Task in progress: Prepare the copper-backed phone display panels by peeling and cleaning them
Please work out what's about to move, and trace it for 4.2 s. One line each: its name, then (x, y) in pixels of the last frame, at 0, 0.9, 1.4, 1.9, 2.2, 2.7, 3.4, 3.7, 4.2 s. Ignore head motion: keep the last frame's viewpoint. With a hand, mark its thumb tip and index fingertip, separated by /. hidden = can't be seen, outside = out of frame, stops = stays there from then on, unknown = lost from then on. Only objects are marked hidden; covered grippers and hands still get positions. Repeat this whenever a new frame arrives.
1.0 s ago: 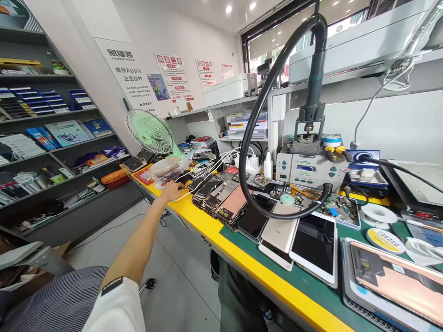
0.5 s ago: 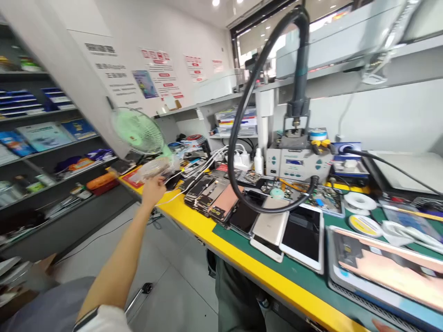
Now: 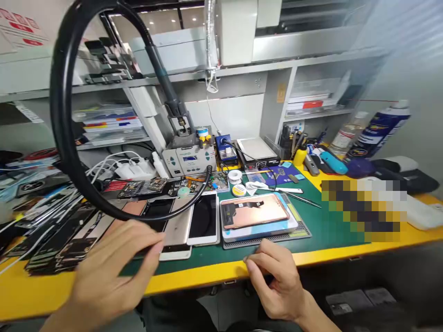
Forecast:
copper-backed display panel with black flex cable: (253, 210) (246, 212) (245, 213) (238, 199) (235, 183) (235, 177) (236, 198) (231, 194) (226, 195)
left hand: (171, 238)/(179, 233) (226, 223)/(230, 198) (224, 220)/(225, 192) (219, 210)/(214, 181) (220, 202)/(209, 173) (218, 201)/(213, 185) (230, 205)/(234, 213) (224, 201)/(231, 209) (204, 188)/(225, 187)
right hand: (252, 263)/(247, 270) (259, 175)/(260, 183) (259, 182)/(259, 189) (267, 172)/(258, 174) (269, 172)/(256, 169) (231, 162)/(234, 170) (228, 177)/(237, 188) (229, 187)/(236, 189) (230, 184)/(235, 190)

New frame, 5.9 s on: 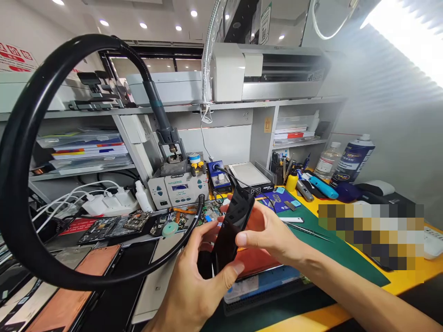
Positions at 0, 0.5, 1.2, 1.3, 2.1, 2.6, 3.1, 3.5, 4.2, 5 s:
copper-backed display panel with black flex cable: (233, 230) (232, 235) (247, 214) (246, 214) (241, 216) (243, 217) (250, 222) (253, 226) (248, 223) (250, 228)
left hand: (238, 256)/(220, 225) (232, 257)/(210, 225) (226, 256)/(206, 221) (225, 256)/(204, 221) (219, 255)/(194, 218) (220, 254)/(194, 219) (225, 260)/(203, 226) (227, 258)/(215, 227) (227, 252)/(213, 221) (239, 262)/(223, 231)
right hand: (236, 241)/(228, 206) (261, 224)/(240, 189) (281, 196)/(255, 167) (281, 195)/(254, 168) (286, 191)/(257, 170) (289, 181)/(259, 172) (283, 176)/(263, 174) (278, 175)/(266, 183) (283, 173)/(255, 175) (278, 172)/(250, 174)

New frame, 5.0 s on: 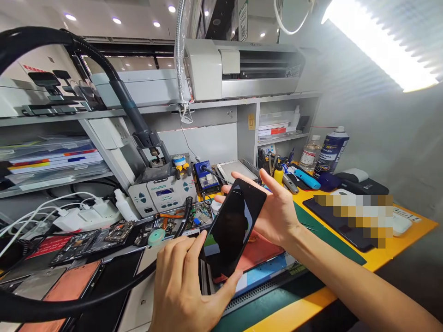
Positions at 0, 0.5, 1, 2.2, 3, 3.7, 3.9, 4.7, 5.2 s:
copper-backed display panel with black flex cable: (233, 228) (235, 232) (230, 223) (204, 240) (227, 266) stops
left hand: (226, 263)/(207, 235) (232, 265)/(211, 236) (171, 243)/(196, 248) (168, 209)/(230, 216) (206, 224)/(260, 241) (202, 229)/(262, 261) (205, 231)/(263, 263) (202, 229)/(255, 250) (207, 229)/(257, 272)
right hand: (258, 169)/(232, 173) (257, 170)/(234, 176) (243, 156)/(221, 168) (186, 171)/(164, 187) (213, 223)/(213, 207) (223, 223)/(219, 202) (223, 218)/(223, 210) (224, 213)/(220, 212) (224, 208)/(234, 220)

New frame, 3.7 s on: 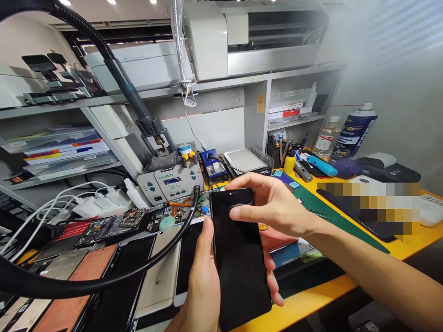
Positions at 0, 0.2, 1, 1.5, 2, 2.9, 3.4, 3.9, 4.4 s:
left hand: (211, 216)/(276, 250) (214, 218)/(277, 252) (212, 217)/(268, 238) (217, 216)/(271, 261) (212, 219)/(272, 247) (218, 220)/(272, 248) (214, 217)/(270, 253) (218, 218)/(268, 245) (214, 218)/(271, 252)
right hand: (234, 211)/(229, 189) (234, 206)/(233, 197) (234, 201)/(230, 200) (234, 195)/(245, 208) (247, 184)/(249, 204) (236, 202)/(250, 209) (248, 195)/(244, 207) (243, 203)/(252, 207) (250, 171)/(256, 203)

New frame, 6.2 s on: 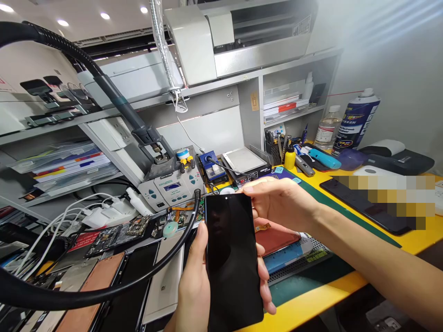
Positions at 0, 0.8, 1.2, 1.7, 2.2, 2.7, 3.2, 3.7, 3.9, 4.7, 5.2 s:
copper-backed display panel with black flex cable: (233, 261) (234, 261) (231, 260) (227, 224) (209, 207) (227, 209) (223, 205) (222, 204) (223, 203) (225, 193) (226, 202)
left hand: (205, 223)/(266, 253) (206, 223)/(264, 250) (205, 220)/(260, 242) (215, 220)/(243, 224) (186, 218)/(193, 207) (190, 218)/(193, 208) (197, 218)/(203, 228) (198, 217)/(199, 234) (197, 218)/(199, 237) (227, 226)/(222, 212) (202, 216)/(237, 221)
right hand: (244, 192)/(242, 204) (244, 193)/(232, 198) (239, 192)/(227, 196) (241, 184)/(235, 184) (242, 193)/(234, 187) (240, 178)/(245, 184) (242, 172)/(239, 177) (239, 173)/(241, 179) (238, 172)/(239, 179) (237, 186)/(236, 185) (236, 200)/(235, 199)

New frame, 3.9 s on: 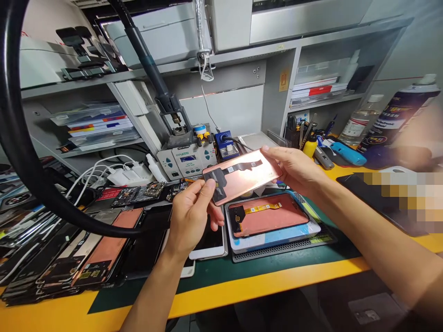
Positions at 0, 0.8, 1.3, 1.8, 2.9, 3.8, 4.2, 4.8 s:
copper-backed display panel with black flex cable: (240, 175) (244, 166) (244, 174) (238, 186) (203, 184) (192, 184) (192, 183) (196, 185)
metal tweezers: hidden hidden hidden hidden (314, 193) (279, 175) (248, 167) (253, 185)
left hand: (216, 183)/(216, 200) (243, 195)/(237, 184) (220, 182)/(253, 193) (223, 182)/(249, 188) (194, 169)/(212, 166) (183, 167)/(204, 166) (184, 168)/(206, 169) (185, 172)/(208, 170)
right hand: (259, 149)/(258, 157) (258, 161)/(256, 160) (255, 173)/(253, 173) (248, 181)/(245, 182) (328, 200)/(332, 205) (264, 192)/(274, 188) (241, 165)/(243, 164) (246, 197)/(247, 188)

